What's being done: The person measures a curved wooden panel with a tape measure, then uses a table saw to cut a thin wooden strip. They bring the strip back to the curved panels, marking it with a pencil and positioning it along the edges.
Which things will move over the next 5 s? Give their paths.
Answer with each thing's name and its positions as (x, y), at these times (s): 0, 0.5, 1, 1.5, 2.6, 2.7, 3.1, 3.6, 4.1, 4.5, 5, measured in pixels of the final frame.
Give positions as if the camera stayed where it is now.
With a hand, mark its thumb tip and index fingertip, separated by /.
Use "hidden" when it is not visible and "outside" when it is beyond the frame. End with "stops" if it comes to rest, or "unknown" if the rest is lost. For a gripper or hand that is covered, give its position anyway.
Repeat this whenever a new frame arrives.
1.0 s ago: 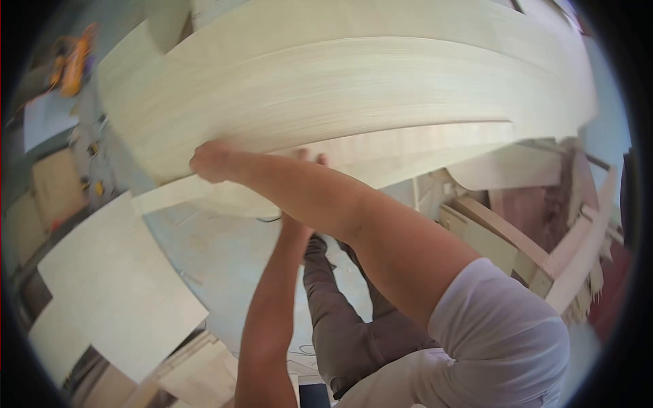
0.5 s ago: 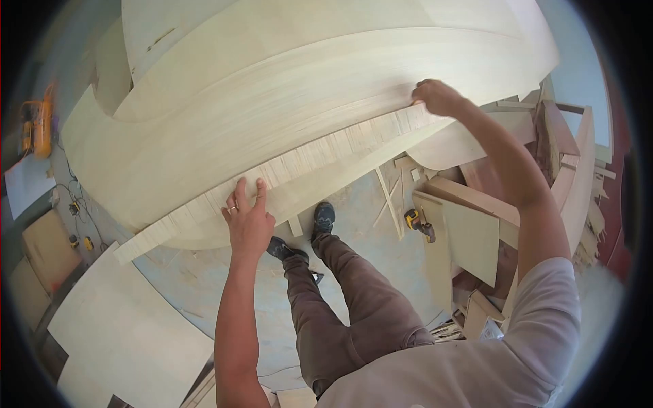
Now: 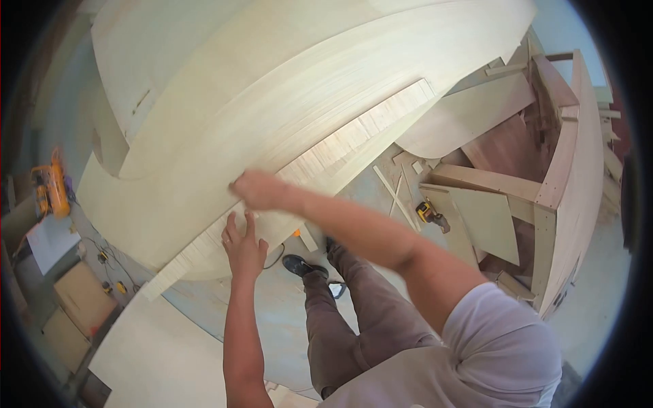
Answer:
long thin wooden strip: (286, 175) (260, 169) (153, 150) (95, 78) stops
J-shaped curved plywood panel: (276, 133) (276, 133) (277, 152) (245, 178) (243, 184) (239, 187) (222, 185) (226, 190) (234, 206) (244, 226) (240, 218)
wide plywood sheet with knots: (225, 71) (225, 71) (225, 71) (225, 71) (225, 71) (225, 71) (225, 71) (225, 71) (214, 109) (206, 123) (191, 123)
pencil: (232, 188) (410, 192) (286, 234) hidden hidden hidden hidden hidden hidden hidden hidden
left hand: (261, 242)/(248, 214) (216, 228)/(195, 208) (151, 198)/(134, 183) (100, 96)/(91, 80) (134, 174)/(126, 156) (134, 174)/(128, 156) (128, 175)/(122, 171) (127, 180)/(128, 173) (139, 162)/(138, 163) (118, 128)/(118, 134) (97, 149)/(95, 146)
right hand: (247, 194)/(246, 190) (410, 203)/(407, 191) (284, 236)/(290, 230) (227, 238)/(238, 242) (222, 280)/(229, 281) (220, 274)/(228, 275) (184, 259)/(196, 262) (179, 263)/(189, 265) (199, 280)/(200, 277) (213, 298)/(209, 295) (207, 288)/(202, 287)

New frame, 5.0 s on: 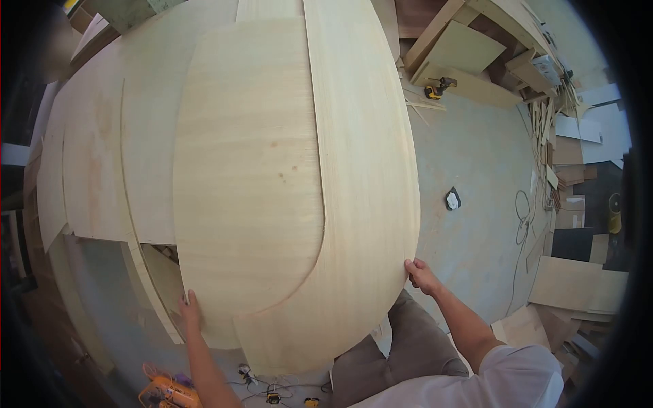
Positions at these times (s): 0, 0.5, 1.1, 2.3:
wide plywood sheet with knots: (253, 184) (254, 184) (259, 179) (138, 230)
left hand: (190, 291)/(183, 295) (193, 273)/(181, 283) (191, 260)/(178, 270) (83, 373)/(94, 383)
right hand: (406, 259)/(401, 267) (412, 248)/(410, 266) (411, 239)/(406, 248) (408, 235)/(418, 241)

